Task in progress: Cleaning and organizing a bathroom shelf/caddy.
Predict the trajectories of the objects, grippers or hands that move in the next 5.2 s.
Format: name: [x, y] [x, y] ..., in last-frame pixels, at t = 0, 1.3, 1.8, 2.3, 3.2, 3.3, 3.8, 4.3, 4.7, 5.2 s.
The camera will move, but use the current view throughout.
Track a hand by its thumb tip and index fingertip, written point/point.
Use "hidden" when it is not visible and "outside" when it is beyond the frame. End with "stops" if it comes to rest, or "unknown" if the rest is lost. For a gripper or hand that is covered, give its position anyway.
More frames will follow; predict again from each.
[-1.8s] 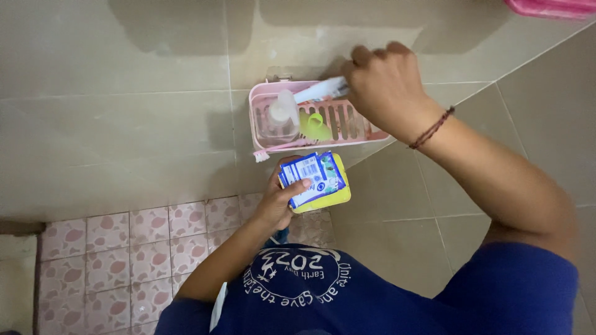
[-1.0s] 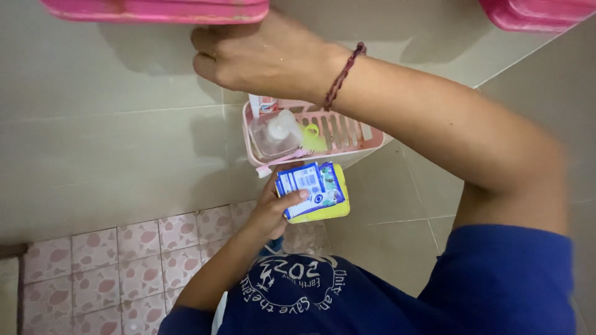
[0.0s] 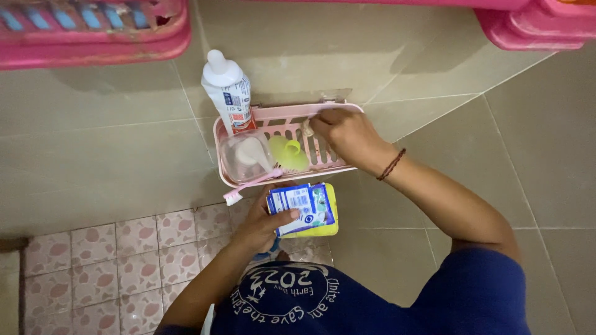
crumpled wet wipe: [308, 129] [318, 159] [319, 159] [322, 128] [326, 135] [326, 132] [333, 159] [329, 156] hidden hidden
red and white wipes pack: [209, 320] [203, 319] [200, 321] [202, 323] [202, 319] [202, 319] [202, 323] [200, 319] [204, 313] [210, 303]
left hand: [297, 212]/[293, 187] [293, 210]/[299, 186] [290, 208]/[297, 184] [292, 211]/[303, 186] stops
right hand: [328, 132]/[316, 120] [330, 151]/[328, 150] [335, 152]/[327, 153] [343, 153]/[338, 130] [348, 160]/[337, 129] [350, 158]/[339, 131] [349, 157]/[347, 149] [344, 162]/[342, 154] [344, 161]/[326, 131] [346, 154]/[343, 149]

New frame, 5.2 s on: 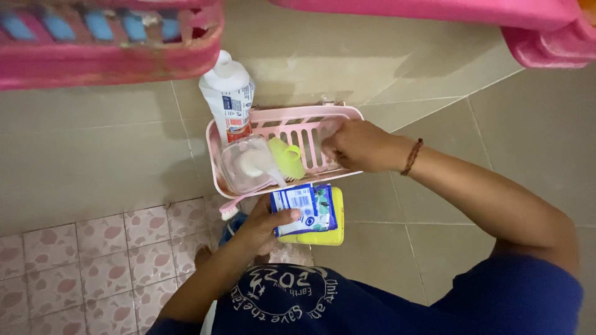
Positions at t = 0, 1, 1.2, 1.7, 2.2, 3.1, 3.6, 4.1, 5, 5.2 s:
yellow soap box with blue sachets: [308, 213] [307, 214] [307, 215] [305, 216] [310, 215] [311, 213] [312, 216] [312, 216] [277, 226] [268, 233]
crumpled wet wipe: hidden hidden hidden [317, 139] [324, 154] [325, 154] [319, 130] [329, 161] [315, 172] [312, 175]
red and white wipes pack: [210, 317] [210, 324] [209, 326] [206, 328] [210, 321] [213, 322] [212, 324] [214, 322] outside outside
left hand: [297, 214]/[302, 189] [297, 215]/[307, 187] [296, 216]/[301, 188] [293, 218]/[302, 192] [299, 215]/[308, 190] [299, 213]/[308, 188] [301, 215]/[308, 189] [303, 215]/[313, 188] [262, 228]/[274, 204] [248, 234]/[267, 215]
right hand: [344, 155]/[341, 150] [336, 156]/[326, 151] [334, 153]/[320, 145] [332, 140]/[311, 127] [346, 164]/[331, 148] [341, 164]/[336, 152] [334, 134]/[329, 126] [345, 166]/[332, 156] [324, 153]/[308, 135] [316, 163]/[300, 150]

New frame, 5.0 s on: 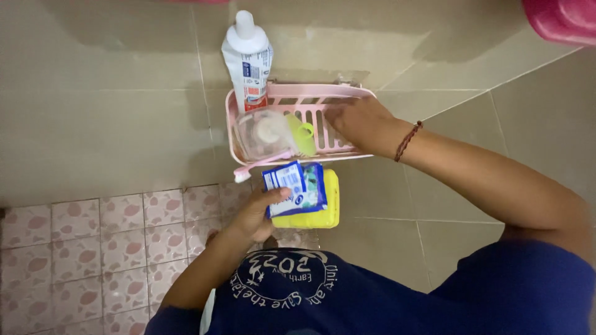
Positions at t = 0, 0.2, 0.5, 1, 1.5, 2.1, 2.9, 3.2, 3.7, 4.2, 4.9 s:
yellow soap box with blue sachets: [301, 194] [291, 201] [272, 218] [247, 232] [261, 235] [255, 204] [262, 202] [259, 200] [259, 200] [262, 200] [263, 196]
green scalp brush: [301, 135] [301, 135] [301, 135] [301, 135] [301, 135] [301, 135] [301, 135] [306, 128] [293, 131] stops
red and white wipes pack: [208, 312] [198, 325] outside outside outside [192, 315] [196, 305] [193, 304] [194, 303] [193, 302] [193, 297]
left hand: [288, 192]/[299, 173] [272, 198]/[290, 184] [243, 210]/[279, 193] [233, 230]/[285, 216] [233, 232]/[273, 203] [228, 202]/[254, 184] [236, 195]/[262, 179] [230, 193]/[257, 176] [232, 193]/[258, 177] [236, 192]/[264, 175] [237, 190]/[262, 175]
right hand: [350, 130]/[336, 112] [342, 138]/[328, 123] [343, 140]/[343, 132] [342, 134]/[343, 133] [350, 139]/[351, 135] [286, 120]/[267, 111] [290, 121]/[272, 111] [321, 117]/[306, 106] [287, 115]/[284, 114] [286, 120]/[273, 111] [301, 133]/[308, 128]

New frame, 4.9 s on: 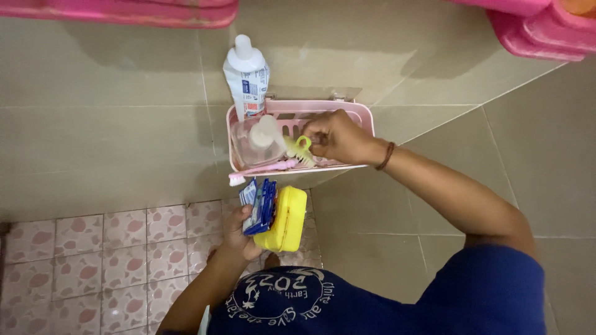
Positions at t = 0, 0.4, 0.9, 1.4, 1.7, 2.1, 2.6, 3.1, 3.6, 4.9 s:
crumpled wet wipe: hidden hidden [319, 149] [316, 152] [303, 153] [314, 161] [311, 169] [322, 169] [327, 160] [323, 168]
green scalp brush: [300, 150] [308, 153] [300, 150] [295, 150] [283, 132] [303, 149] stops
pink toothbrush: [265, 169] [265, 169] [265, 169] [265, 169] [265, 169] [280, 168] [273, 170] [268, 174] stops
red and white wipes pack: [205, 320] [206, 319] [206, 324] [205, 331] [204, 333] outside outside outside outside outside
left hand: [249, 208]/[272, 193] [251, 208]/[275, 190] [245, 206]/[268, 188] [241, 208]/[268, 186] [241, 210]/[268, 188] [240, 209]/[265, 186] [238, 210]/[266, 184] [241, 208]/[271, 185] [242, 208]/[271, 182] [247, 204]/[276, 181]
right hand: [311, 151]/[318, 145] [306, 167]/[296, 152] [320, 148]/[307, 134] [315, 160]/[304, 155] [297, 145]/[293, 137] [328, 169]/[320, 165] [308, 177]/[300, 172] [327, 170]/[312, 172] [334, 165]/[350, 165] [335, 167]/[327, 163]

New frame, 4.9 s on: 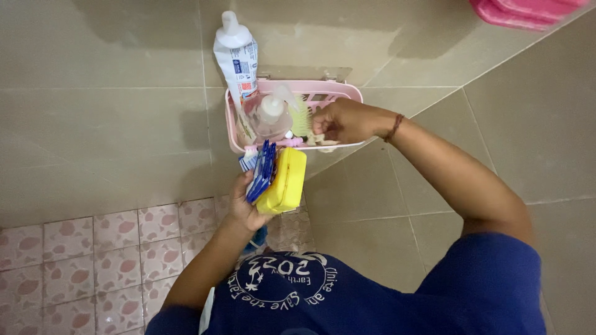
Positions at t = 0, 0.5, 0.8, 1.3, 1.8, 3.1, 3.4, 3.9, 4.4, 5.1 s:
yellow soap box with blue sachets: [274, 177] [270, 180] [261, 179] [250, 187] [249, 196] [260, 189] [261, 188] [262, 188] [261, 188] [252, 183]
crumpled wet wipe: [320, 140] [412, 130] [345, 170] [330, 148] [292, 154] [318, 105] [314, 112] [308, 111] [318, 113] [307, 107]
red and white wipes pack: [207, 310] [199, 319] [194, 316] [171, 321] [150, 308] [163, 289] [167, 294] [170, 294] stops
left hand: [251, 172]/[277, 151] [246, 176]/[274, 155] [230, 173]/[270, 160] [219, 180]/[258, 171] [223, 186]/[253, 180] [236, 179]/[262, 168] [237, 180]/[260, 166] [237, 179]/[260, 169] [235, 179]/[261, 166] [227, 176]/[253, 160]
right hand: [331, 139]/[323, 134] [421, 117]/[417, 111] [354, 165]/[349, 158] [325, 150]/[327, 146] [310, 150]/[309, 142] [331, 112]/[327, 99] [332, 113]/[328, 101] [325, 115]/[317, 105] [330, 119]/[327, 108] [320, 115]/[318, 111]

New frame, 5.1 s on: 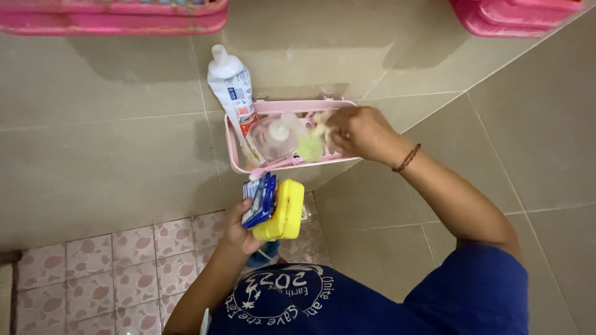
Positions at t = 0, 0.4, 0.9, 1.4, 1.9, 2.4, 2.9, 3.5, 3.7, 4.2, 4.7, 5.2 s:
yellow soap box with blue sachets: [274, 206] [274, 203] [270, 205] [273, 204] [285, 210] [287, 220] [278, 226] [255, 233] [245, 209] [203, 184] [220, 177] [220, 177]
crumpled wet wipe: [324, 128] [324, 119] [323, 110] [295, 110] [331, 106] [410, 124] [384, 208] [298, 224] [298, 224] [298, 224] hidden hidden
red and white wipes pack: [206, 322] [215, 320] [220, 325] [224, 326] [226, 332] outside outside outside outside outside [217, 316] [202, 326]
left hand: [249, 201]/[273, 182] [250, 199]/[272, 182] [246, 202]/[267, 188] [249, 201]/[271, 185] [259, 206]/[283, 191] [264, 214]/[286, 198] [254, 217]/[274, 210] [231, 230]/[248, 213] [220, 223]/[245, 193] [177, 194]/[194, 168] [198, 186]/[214, 169] [198, 188]/[217, 168]
right hand: [337, 135]/[334, 131] [292, 119]/[283, 109] [329, 122]/[332, 117] [298, 120]/[293, 116] [336, 117]/[329, 115] [406, 124]/[405, 127] [390, 198]/[378, 196] [304, 229]/[306, 225] [322, 222]/[316, 221] [296, 328]/outside [221, 266]/[215, 268] [218, 331]/[211, 312]

